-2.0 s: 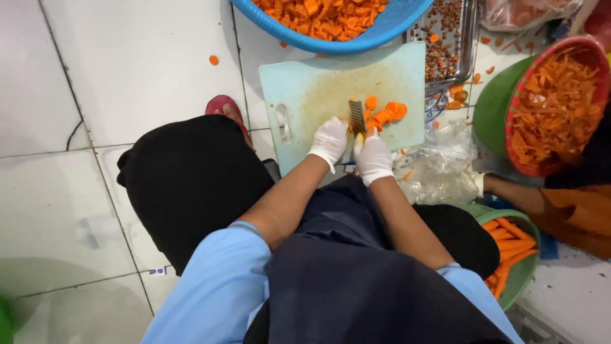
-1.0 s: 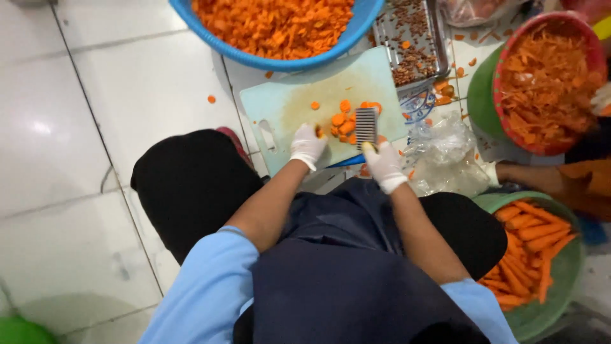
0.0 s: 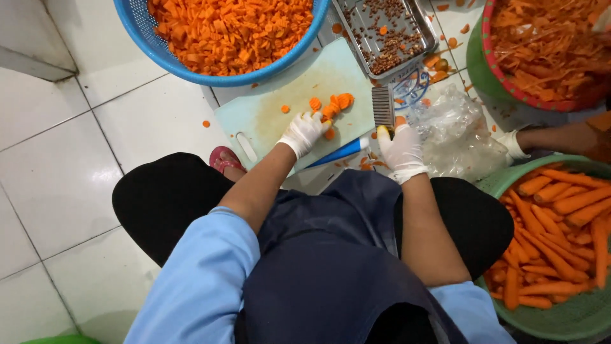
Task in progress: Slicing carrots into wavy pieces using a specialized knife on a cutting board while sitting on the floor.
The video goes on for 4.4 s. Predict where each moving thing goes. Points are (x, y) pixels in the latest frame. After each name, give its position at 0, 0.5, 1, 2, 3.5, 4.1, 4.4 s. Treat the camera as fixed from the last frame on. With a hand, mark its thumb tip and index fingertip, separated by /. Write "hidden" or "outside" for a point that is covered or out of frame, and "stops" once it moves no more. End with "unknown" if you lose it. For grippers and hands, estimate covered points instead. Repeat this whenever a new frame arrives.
crinkle-cut knife with yellow handle: (383, 109) (376, 108) (375, 108) (287, 132) (341, 108) (310, 126) (297, 133)
small stack of carrot slices: (325, 115) (324, 116) (300, 136) (283, 134) hidden (253, 127) (253, 127)
left hand: (329, 118)/(323, 125) (329, 124)/(323, 129) (302, 149)/(301, 141) (295, 141)/(290, 140) (289, 127)/(280, 126) (295, 135)/(291, 136) (295, 136)/(291, 136)
right hand: (378, 129)/(392, 126) (370, 128)/(386, 125) (368, 128)/(385, 125) (294, 144)/(304, 141) (335, 126)/(352, 123) (316, 139)/(326, 141) (306, 150)/(313, 149)

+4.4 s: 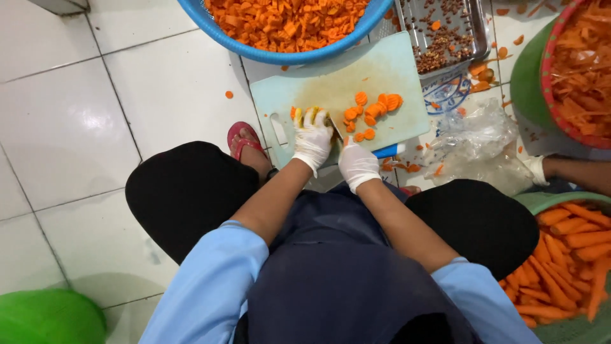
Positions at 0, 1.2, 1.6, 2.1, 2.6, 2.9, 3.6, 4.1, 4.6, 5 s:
crinkle-cut knife with yellow handle: (336, 130) (368, 135) (373, 139) (370, 139) (401, 129) (372, 123) (348, 114) (350, 113) (382, 100) (365, 105)
left hand: (331, 131)/(327, 130) (352, 141)/(353, 137) (361, 149)/(363, 142) (360, 146)/(362, 141) (357, 146)/(360, 145) (330, 124)/(328, 121) (343, 117)/(338, 116) (343, 119)/(338, 110) (352, 115)/(355, 112) (345, 121)/(342, 111)
right hand: (343, 149)/(349, 148) (374, 151)/(383, 152) (376, 154)/(387, 155) (375, 153)/(383, 156) (398, 146)/(409, 148) (375, 140)/(383, 140) (347, 130)/(363, 120) (348, 129)/(359, 130) (377, 114)/(387, 117) (361, 120)/(376, 117)

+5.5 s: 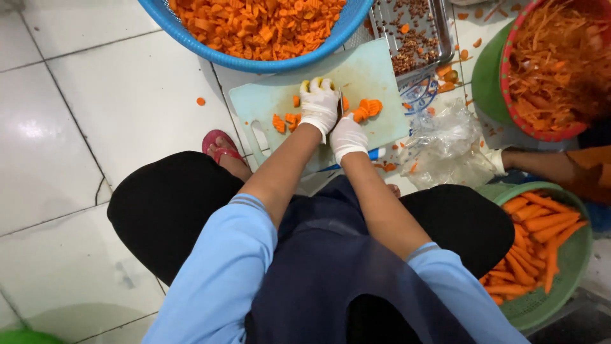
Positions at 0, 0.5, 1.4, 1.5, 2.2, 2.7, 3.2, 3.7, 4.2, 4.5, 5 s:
crinkle-cut knife with yellow handle: (340, 108) (352, 111) (424, 121) (425, 122) (425, 123) (371, 132) (334, 137) (337, 134) (345, 133) (341, 135) (336, 133)
small stack of carrot slices: hidden (366, 111) (366, 113) (363, 115) (352, 120) (323, 131) (325, 134) (325, 136) (334, 141) stops
left hand: (336, 91)/(334, 94) (338, 91)/(332, 87) (359, 124)/(365, 105) (354, 122)/(361, 103) (352, 128)/(347, 117) (330, 136)/(323, 129) (331, 141)/(325, 137) (331, 140)/(327, 140) (334, 150)/(332, 137) (337, 151)/(332, 134) (335, 146)/(330, 140)
right hand: (337, 121)/(351, 118) (348, 127)/(355, 131) (417, 140)/(426, 138) (418, 141)/(428, 139) (413, 141)/(428, 136) (373, 149)/(379, 150) (342, 152)/(351, 142) (342, 149)/(351, 146) (349, 147)/(358, 148) (344, 145)/(354, 151) (341, 148)/(353, 147)

